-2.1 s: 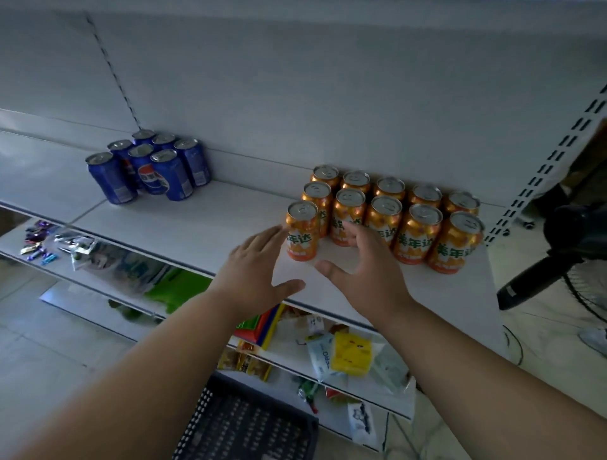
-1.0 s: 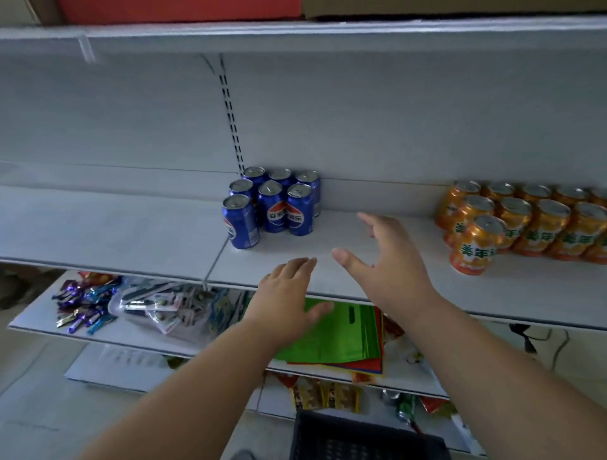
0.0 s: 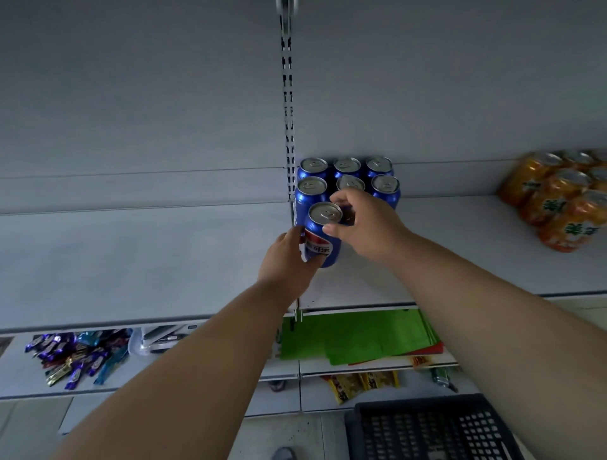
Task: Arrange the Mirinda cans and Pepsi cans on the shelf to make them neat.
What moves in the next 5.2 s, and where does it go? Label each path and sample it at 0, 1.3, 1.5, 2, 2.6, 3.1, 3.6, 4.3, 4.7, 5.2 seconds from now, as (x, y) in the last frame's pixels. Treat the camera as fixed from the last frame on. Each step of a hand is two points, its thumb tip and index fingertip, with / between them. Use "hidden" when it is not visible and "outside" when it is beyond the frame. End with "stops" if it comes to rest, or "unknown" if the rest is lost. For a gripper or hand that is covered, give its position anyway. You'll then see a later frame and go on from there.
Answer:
blue Pepsi can: (310, 198) (310, 201) (309, 202) (294, 172) (307, 179) (312, 202) (309, 200) (313, 201) hidden hidden
left hand: (323, 252)/(311, 233) (313, 197)/(314, 179) (309, 201)/(309, 188) (280, 166)/(286, 137) (310, 164)/(309, 154) (320, 197)/(312, 192) (318, 193)/(314, 182) (329, 197)/(325, 182) (381, 192)/(381, 171) (393, 200)/(393, 181)
right hand: (324, 229)/(329, 201) (327, 180)/(330, 173) (333, 176)/(334, 167) (290, 183)/(295, 149) (317, 178)/(328, 158) (347, 196)/(349, 198) (313, 247)/(330, 220) (339, 244)/(355, 230) (374, 216)/(401, 202) (386, 217)/(392, 197)

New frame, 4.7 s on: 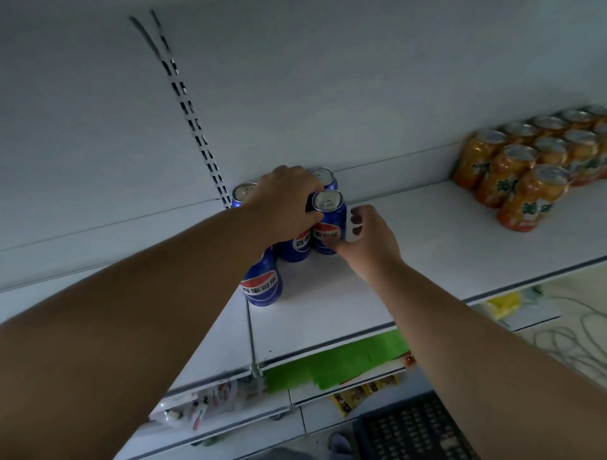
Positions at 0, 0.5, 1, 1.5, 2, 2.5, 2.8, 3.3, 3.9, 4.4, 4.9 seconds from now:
blue Pepsi can: (260, 277) (260, 277) (260, 277) (260, 277) (260, 277) (260, 277) (260, 277) (258, 271) (316, 265) stops
blue Pepsi can: (328, 222) (348, 222) (343, 218) (331, 220) stops
left hand: (322, 212)/(318, 187) (338, 218)/(336, 194) (339, 214)/(336, 187) (297, 234)/(296, 200) (283, 225)/(318, 204) (277, 219)/(294, 191) (233, 221)/(256, 207) (231, 238)/(246, 214) (250, 238)/(253, 216) (246, 235)/(243, 208) (258, 231)/(249, 206)
right hand: (322, 237)/(350, 215) (337, 235)/(340, 210) (337, 226)/(343, 207) (326, 250)/(338, 241) (301, 253)/(313, 248) (302, 247)/(308, 246) (272, 265)/(277, 248) (239, 284)/(262, 253) (301, 283)/(327, 250) (233, 286)/(257, 258) (239, 274)/(269, 244)

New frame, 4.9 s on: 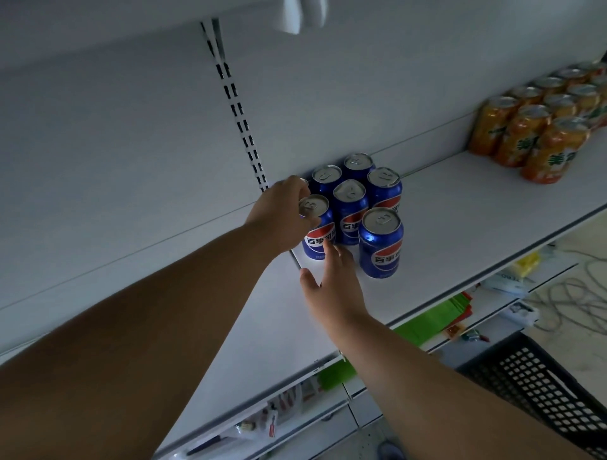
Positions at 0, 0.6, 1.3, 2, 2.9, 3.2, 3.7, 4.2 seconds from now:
blue Pepsi can: (380, 243) (380, 243) (380, 239) (337, 251) (334, 253) stops
left hand: (319, 220)/(306, 197) (322, 225)/(300, 198) (390, 273)/(357, 244) (346, 271)/(320, 257) (351, 270)/(304, 224) (345, 268)/(305, 222) (349, 271)/(304, 227) (339, 275)/(311, 252)
right hand: (306, 265)/(328, 233) (324, 276)/(325, 254) (372, 239)/(384, 205) (329, 250)/(340, 230) (305, 222)/(307, 200) (299, 224)/(304, 204) (308, 216)/(310, 197) (329, 258)/(314, 223)

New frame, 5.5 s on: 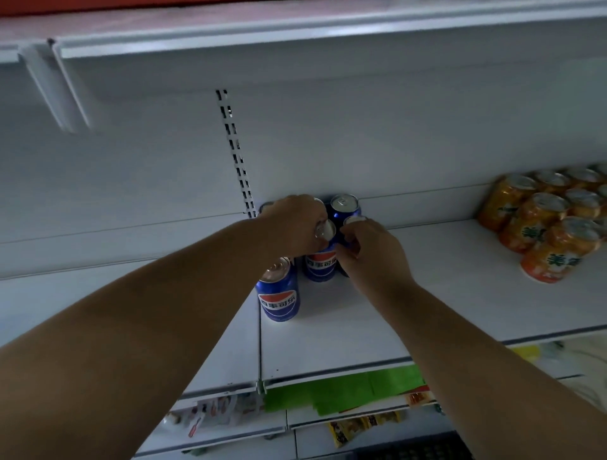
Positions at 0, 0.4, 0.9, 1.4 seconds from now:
left hand: (329, 241)/(315, 235) (316, 242)/(309, 234) (364, 244)/(354, 229) (356, 242)/(348, 223)
right hand: (341, 244)/(341, 239) (340, 246)/(343, 232) (346, 257)/(363, 241) (345, 259)/(355, 243)

